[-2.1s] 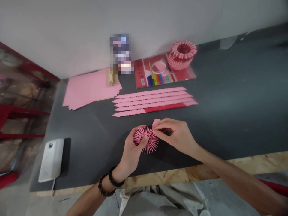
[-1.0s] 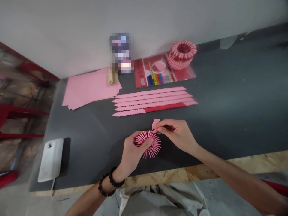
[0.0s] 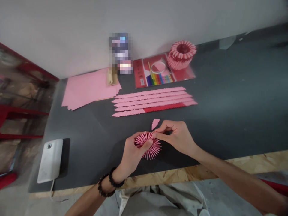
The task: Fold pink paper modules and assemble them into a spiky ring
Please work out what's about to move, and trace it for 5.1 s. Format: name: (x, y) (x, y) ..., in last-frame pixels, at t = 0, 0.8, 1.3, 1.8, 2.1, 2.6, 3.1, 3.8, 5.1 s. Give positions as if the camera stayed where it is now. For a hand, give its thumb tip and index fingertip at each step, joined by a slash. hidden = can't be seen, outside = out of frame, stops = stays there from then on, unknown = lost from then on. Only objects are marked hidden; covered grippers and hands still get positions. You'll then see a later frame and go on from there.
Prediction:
folded pink paper module: (152, 134) (153, 134) (156, 137) (156, 137) (156, 137) (155, 136) (161, 124) (153, 133) (150, 131)
left hand: (153, 139)/(151, 135) (153, 138)/(152, 135) (157, 142)/(156, 141) (156, 142)/(156, 142) (156, 142)/(156, 142) (155, 142)/(155, 143) (155, 141)/(155, 142) (153, 140)/(150, 130) (149, 137)/(147, 128)
right hand: (152, 134)/(156, 134) (157, 129)/(156, 133) (157, 134)/(159, 138) (162, 132)/(159, 138) (163, 132)/(159, 136) (163, 131)/(160, 136) (167, 121)/(166, 126) (154, 131)/(155, 135) (153, 130)/(152, 130)

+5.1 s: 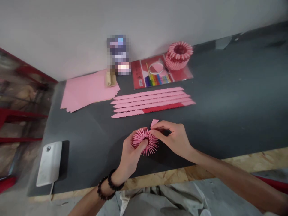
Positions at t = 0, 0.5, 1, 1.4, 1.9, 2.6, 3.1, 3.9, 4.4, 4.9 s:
spiky pink paper ring: (145, 141) (147, 142) (144, 141) (144, 141) (149, 147) stops
folded pink paper module: hidden hidden hidden (155, 130) (155, 130) (154, 133) (158, 130) (155, 132) (155, 135) (153, 136)
left hand: (149, 138)/(147, 129) (150, 138)/(148, 134) (146, 135)/(146, 134) (147, 135)/(146, 135) (153, 139)/(153, 141) (154, 141)/(153, 141) (153, 140)/(153, 144) (153, 140)/(152, 143) (154, 141)/(153, 145) (156, 144)/(154, 143)
right hand: (152, 131)/(152, 130) (152, 133)/(151, 133) (155, 134)/(152, 130) (156, 132)/(152, 130) (154, 127)/(154, 130) (152, 127)/(153, 131) (155, 124)/(160, 130) (155, 129)/(153, 131) (155, 131)/(155, 134) (153, 133)/(152, 134)

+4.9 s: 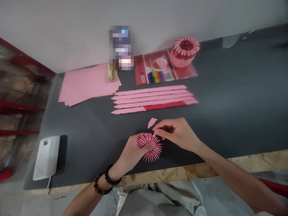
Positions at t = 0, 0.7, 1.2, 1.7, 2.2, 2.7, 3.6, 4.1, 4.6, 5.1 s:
small stack of pink paper modules: (152, 122) (152, 122) (150, 123) (158, 120) (158, 123) (157, 125) (155, 128) (155, 128) (154, 130) (153, 133)
left hand: (157, 142)/(155, 141) (157, 141)/(155, 142) (151, 137)/(148, 134) (149, 133)/(150, 135) (152, 136)/(151, 133) (153, 137)/(151, 135) (155, 138)/(152, 140) stops
right hand: (154, 131)/(153, 132) (152, 136)/(155, 137) (161, 123)/(149, 122) (159, 121)/(154, 117) (158, 122)/(157, 119) (155, 124)/(156, 123) (153, 127)/(152, 126) (152, 131)/(150, 127) (152, 133)/(148, 125) (151, 137)/(148, 131)

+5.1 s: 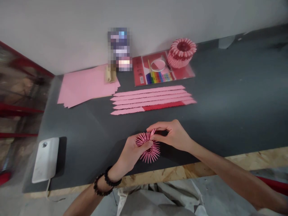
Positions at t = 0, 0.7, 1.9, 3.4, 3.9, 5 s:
left hand: (154, 140)/(153, 141) (154, 139)/(152, 141) (153, 139)/(153, 138) (152, 137)/(151, 133) (153, 137)/(151, 133) (154, 139)/(152, 131)
right hand: (151, 137)/(147, 131) (161, 122)/(157, 123) (154, 128)/(153, 133) (152, 123)/(152, 128) (152, 124)/(153, 130) (150, 131)/(150, 133)

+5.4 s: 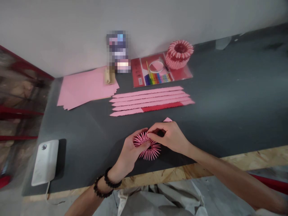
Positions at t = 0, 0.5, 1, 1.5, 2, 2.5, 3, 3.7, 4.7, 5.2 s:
spiky pink paper ring: (147, 145) (144, 136) (145, 137) (147, 142) (144, 140) (147, 144) (148, 146) stops
folded pink paper module: hidden hidden hidden hidden hidden (155, 125) (151, 129) (151, 131) (148, 134) (148, 135)
left hand: (152, 141)/(148, 130) (141, 131)/(143, 127) (146, 134)/(146, 131) (149, 136)/(146, 133) (147, 135)/(142, 132) (150, 137)/(149, 135) (150, 138)/(151, 135) (153, 140)/(152, 138) (155, 143)/(153, 139) (153, 143)/(154, 137)
right hand: (149, 134)/(148, 134) (150, 132)/(148, 130) (152, 130)/(148, 129) (152, 127)/(149, 127) (156, 126)/(150, 128) (154, 125)/(155, 125) (151, 128)/(149, 127) (150, 129)/(149, 130) (149, 134)/(149, 133) (151, 135)/(151, 137)

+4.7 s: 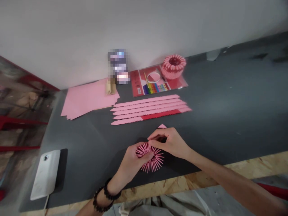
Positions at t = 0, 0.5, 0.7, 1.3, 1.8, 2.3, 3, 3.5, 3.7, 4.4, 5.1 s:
spiky pink paper ring: (150, 157) (149, 156) (150, 156) (143, 147) (143, 150) (144, 150) (144, 150) (148, 153) stops
folded pink paper module: (162, 127) (162, 127) (162, 127) (162, 127) (162, 127) (162, 127) (157, 128) (154, 134) (154, 136) stops
left hand: (155, 152)/(154, 147) (154, 151)/(154, 145) (154, 153)/(155, 148) (147, 147)/(143, 139) (146, 148)/(142, 140) (145, 148)/(143, 138) (144, 140)/(145, 137) (150, 146)/(148, 140) (152, 148)/(151, 145) (150, 145)/(151, 139) (152, 147)/(149, 142)
right hand: (149, 142)/(149, 142) (151, 143)/(151, 145) (151, 143)/(150, 146) (149, 141)/(146, 138) (148, 142)/(146, 141) (153, 136)/(151, 135) (156, 130)/(153, 128) (153, 132)/(152, 129) (152, 132)/(150, 132) (152, 131)/(150, 134) (152, 133)/(150, 135)

